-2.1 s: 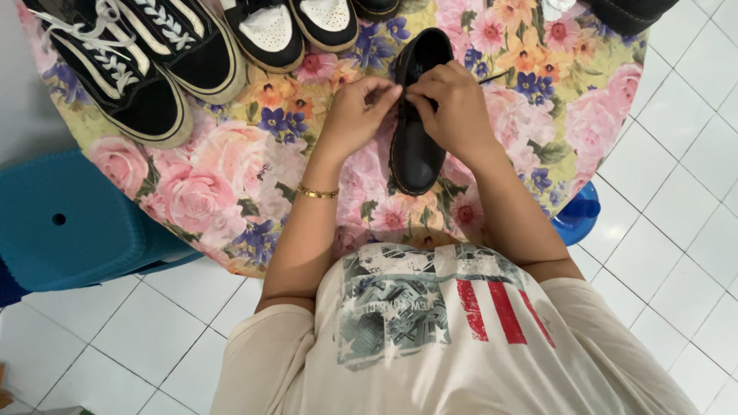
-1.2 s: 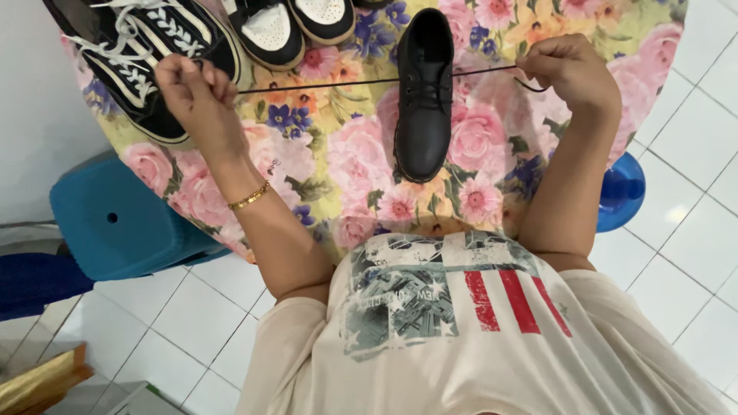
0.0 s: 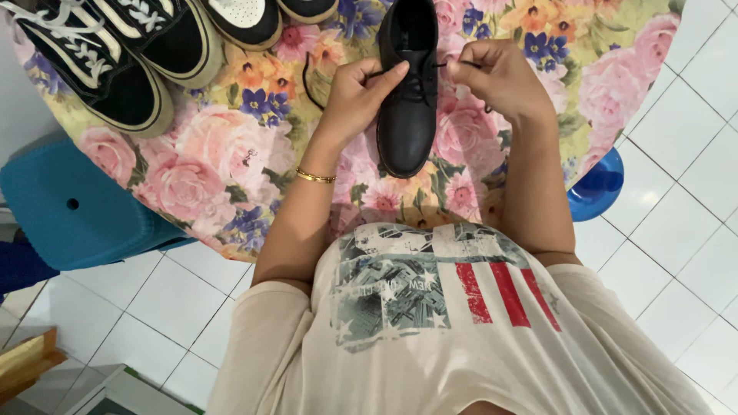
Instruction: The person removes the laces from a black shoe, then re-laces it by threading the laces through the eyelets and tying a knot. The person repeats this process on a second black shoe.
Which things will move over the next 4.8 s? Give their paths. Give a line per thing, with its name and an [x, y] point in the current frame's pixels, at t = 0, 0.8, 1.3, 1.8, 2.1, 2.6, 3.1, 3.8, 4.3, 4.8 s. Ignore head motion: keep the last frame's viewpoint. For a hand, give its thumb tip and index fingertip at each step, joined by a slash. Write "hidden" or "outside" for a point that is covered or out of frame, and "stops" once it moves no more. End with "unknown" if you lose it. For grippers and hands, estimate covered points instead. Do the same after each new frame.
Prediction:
small black leather lace-up shoe: [408, 86] [410, 93] [409, 102] [411, 102] [410, 101] [409, 98] [399, 86] [398, 85] [404, 97] [411, 85]
left hand: [396, 70]/[378, 93] [407, 115]/[382, 105] [403, 114]/[384, 112] [406, 118]/[386, 112] [396, 77]/[376, 67] [386, 61]/[373, 83] [364, 59]/[348, 84] [339, 49]/[366, 41] [450, 27]/outside outside
right hand: [449, 66]/[466, 76] [445, 82]/[450, 67] [424, 113]/[426, 108] [421, 112]/[427, 106] [450, 78]/[457, 68] [449, 74]/[456, 89] [463, 66]/[464, 80] [504, 39]/[476, 39] [433, 22]/[423, 6] outside

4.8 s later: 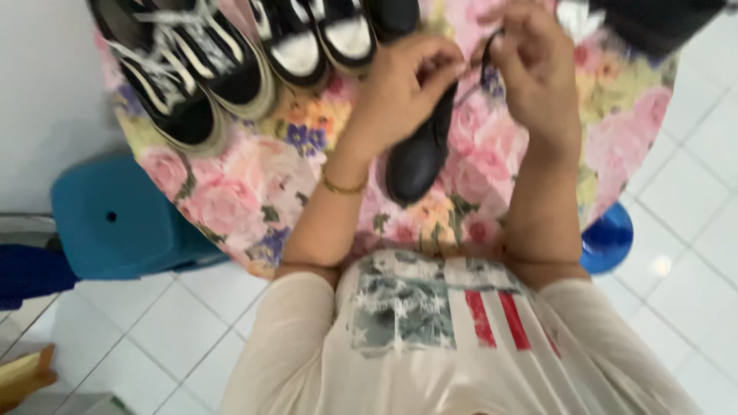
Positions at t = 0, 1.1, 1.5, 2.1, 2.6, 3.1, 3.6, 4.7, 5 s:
small black leather lace-up shoe: [427, 133] [424, 130] [417, 116] [416, 118] [421, 111] [421, 113] [420, 120] stops
left hand: [461, 62]/[456, 52] [466, 62]/[459, 54] [411, 41]/[415, 51] [354, 106]/[336, 99] [412, 72]/[398, 93] [379, 77]/[369, 98] [414, 77]/[426, 76] [429, 103]/[415, 93] [427, 103]/[414, 73]
right hand: [490, 35]/[484, 24] [482, 40]/[498, 9] [479, 29]/[493, 12] [520, 101]/[534, 82] [464, 82]/[461, 93] [485, 89]/[484, 97] [449, 64]/[441, 50] [433, 91]/[427, 84] [435, 94]/[425, 92]

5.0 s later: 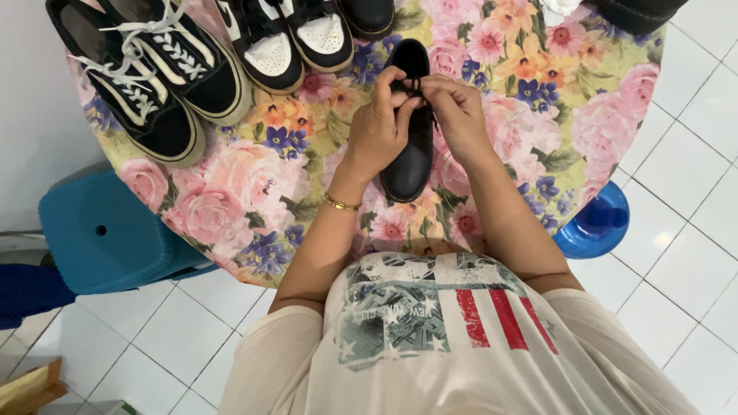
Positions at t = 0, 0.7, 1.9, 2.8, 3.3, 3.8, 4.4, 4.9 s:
left hand: [416, 100]/[401, 69] [404, 108]/[393, 76] [392, 89]/[396, 89] [405, 97]/[402, 91] [326, 71]/[336, 80] [402, 106]/[390, 107] [387, 96]/[403, 95] [411, 106]/[423, 80]
right hand: [425, 90]/[414, 88] [420, 107]/[413, 100] [426, 104]/[430, 96] [417, 112]/[415, 82] [426, 92]/[420, 88] [424, 99]/[426, 92] [428, 93]/[418, 95] [436, 87]/[417, 88]

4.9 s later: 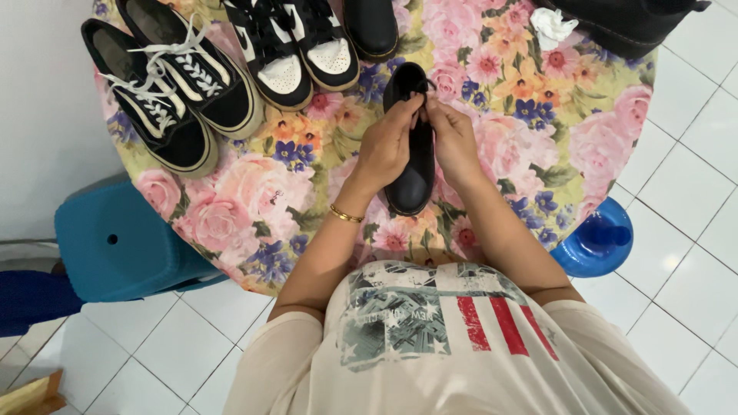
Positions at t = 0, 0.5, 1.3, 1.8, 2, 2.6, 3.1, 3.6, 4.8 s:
small black leather lace-up shoe: [414, 141] [414, 143] [400, 136] [398, 138] [398, 137] [401, 130] [399, 128] [433, 114] outside
large black leather shoe with heel tab: [623, 21] [623, 21] [623, 21] [623, 21] [623, 21] [623, 21] [623, 21] [623, 21] outside
left hand: [409, 121]/[419, 97] [412, 115]/[416, 88] [402, 123]/[377, 73] [395, 114]/[395, 103] [399, 117]/[404, 110] [362, 117]/[366, 124] [349, 111]/[353, 116] [382, 81]/[428, 72] [399, 101]/[392, 87]
right hand: [432, 104]/[415, 105] [421, 109]/[414, 118] [412, 116]/[407, 116] [409, 125]/[407, 121] [413, 123]/[411, 117] [445, 101]/[450, 98] [439, 92]/[439, 92] [419, 144]/[474, 82] [642, 34]/outside

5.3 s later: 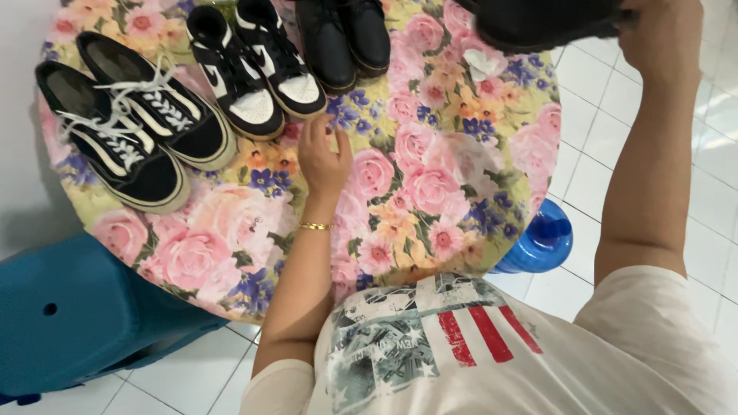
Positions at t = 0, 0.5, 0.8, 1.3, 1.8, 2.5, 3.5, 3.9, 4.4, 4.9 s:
large black leather shoe with heel tab: [548, 18] [376, 163] [357, 173] [364, 177] [367, 169] [370, 162] [356, 161] [356, 155] [377, 146] [387, 148]
left hand: [338, 125]/[331, 114] [349, 125]/[345, 118] [367, 150]/[361, 125] [382, 161]/[376, 124] [374, 158]/[366, 141] [389, 166]/[344, 101] [368, 141]/[365, 128] [379, 148]/[374, 137] [379, 163]/[371, 152] [355, 183]/[351, 169]
right hand: [629, 29]/[620, 16] [432, 118]/[423, 115] [405, 129]/[403, 130] [413, 95]/[415, 97] unknown

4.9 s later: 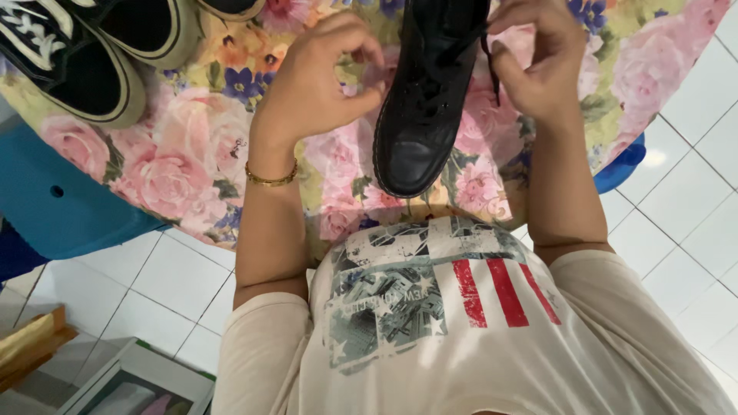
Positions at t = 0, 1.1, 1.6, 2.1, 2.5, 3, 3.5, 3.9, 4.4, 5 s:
large black leather shoe with heel tab: [430, 86] [429, 89] [416, 87] [406, 82] [403, 71] [401, 68] [388, 78] [404, 67] [401, 65] [409, 56]
left hand: [380, 88]/[377, 67] [405, 78]/[381, 70] [408, 50]/[379, 51] [391, 13]/outside [392, 12]/outside [393, 12]/outside [389, 13]/outside [422, 7]/[410, 8] [426, 60]/[406, 21] [431, 67]/[409, 2]
right hand: [495, 52]/[490, 37] [475, 39]/[473, 34] [460, 43]/[459, 35] [431, 58]/[431, 48] [423, 36]/[435, 31] [467, 33]/[465, 54] [577, 122]/[571, 136] [479, 20]/outside [443, 19]/[447, 10] outside

